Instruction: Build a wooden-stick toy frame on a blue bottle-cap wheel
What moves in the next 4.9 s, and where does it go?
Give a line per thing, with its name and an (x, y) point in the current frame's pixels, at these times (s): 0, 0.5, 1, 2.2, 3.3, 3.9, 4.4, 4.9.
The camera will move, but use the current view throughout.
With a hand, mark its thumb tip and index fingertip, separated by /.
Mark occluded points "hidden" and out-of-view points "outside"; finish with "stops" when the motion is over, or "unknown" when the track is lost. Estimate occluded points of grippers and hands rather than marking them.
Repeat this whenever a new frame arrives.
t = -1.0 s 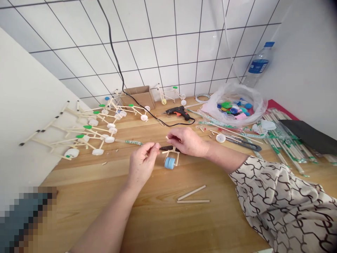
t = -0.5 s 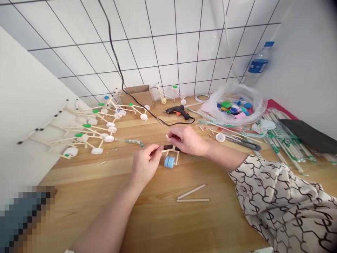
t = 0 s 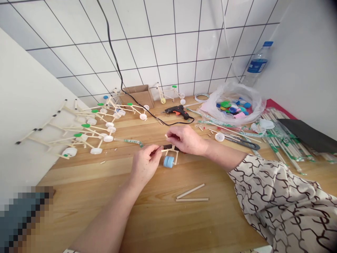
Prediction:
left hand: (162, 148)/(162, 153) (162, 149)/(163, 152) (162, 149)/(163, 153) (162, 149)/(162, 154) (158, 148)/(169, 135) stops
right hand: (168, 139)/(170, 141) (168, 139)/(170, 141) (168, 139)/(170, 141) (169, 140)/(169, 141) (171, 140)/(171, 143) (186, 130)/(177, 132) (198, 186)/(197, 188) (200, 187)/(200, 192)

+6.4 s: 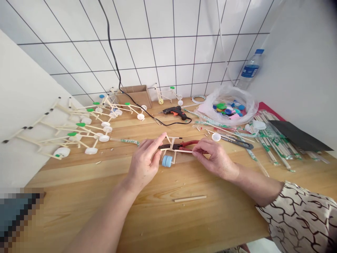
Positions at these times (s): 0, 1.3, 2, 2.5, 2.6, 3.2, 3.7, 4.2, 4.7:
short wooden stick: (190, 152) (186, 166) (186, 159) (187, 158) (187, 158) (188, 157) (188, 162) stops
right hand: (195, 152)/(194, 155) (192, 163)/(192, 167) (195, 157)/(194, 161) (194, 154)/(194, 161) (194, 153)/(195, 160) (196, 155)/(194, 159) (194, 159)/(195, 163) (224, 129)/(222, 131) (227, 136)/(225, 138)

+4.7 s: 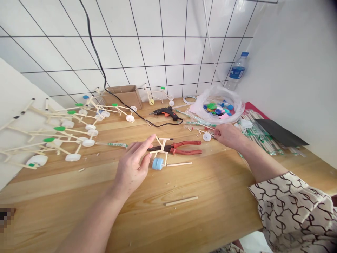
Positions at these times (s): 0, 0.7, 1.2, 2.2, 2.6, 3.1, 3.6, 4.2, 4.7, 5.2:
wooden stick: hidden (205, 126) (205, 126) (204, 125) (204, 126) (204, 126) (203, 125) (176, 148) (171, 144) (172, 143)
right hand: (217, 135)/(216, 137) (217, 125)/(216, 126) (215, 125)/(211, 123) (214, 125)/(209, 125) (214, 126)/(208, 126) (214, 126)/(208, 126) (213, 126)/(208, 126) (189, 147)/(184, 149) (181, 145)/(178, 148) (181, 144)/(178, 147)

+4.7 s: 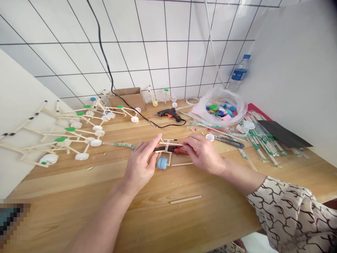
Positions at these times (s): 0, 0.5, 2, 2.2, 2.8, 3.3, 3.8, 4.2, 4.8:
wooden stick: (175, 144) (176, 143) (176, 145) (182, 145) (190, 146) (183, 152) (185, 152) (184, 154) (180, 144)
right hand: (185, 145)/(182, 148) (185, 145)/(182, 147) (186, 144)/(184, 148) (189, 143)/(188, 147) (191, 143)/(192, 145) (182, 147)/(181, 152) (179, 155)/(179, 159) (181, 157)/(178, 162) (181, 154)/(178, 155)

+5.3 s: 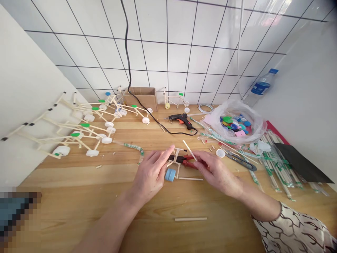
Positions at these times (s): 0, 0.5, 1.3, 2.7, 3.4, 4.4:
wooden stick: (191, 153) (189, 156) (199, 161) hidden (191, 159) (190, 162)
right hand: (195, 162)/(188, 159) (195, 162)/(192, 165) (201, 159)/(199, 163) unknown

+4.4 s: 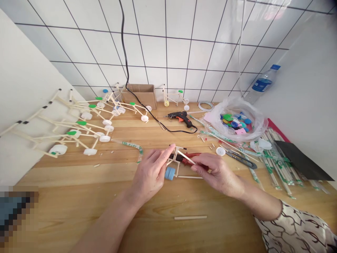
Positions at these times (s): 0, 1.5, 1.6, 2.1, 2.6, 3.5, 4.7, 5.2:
wooden stick: (190, 160) (191, 160) (191, 160) (191, 160) (192, 174) (191, 191) stops
right hand: (193, 167)/(187, 166) (194, 164)/(187, 164) (194, 165)/(187, 164) (194, 165)/(187, 164) (196, 174)/(195, 179) (191, 172)/(192, 177) (183, 172)/(177, 172) (183, 171)/(180, 174)

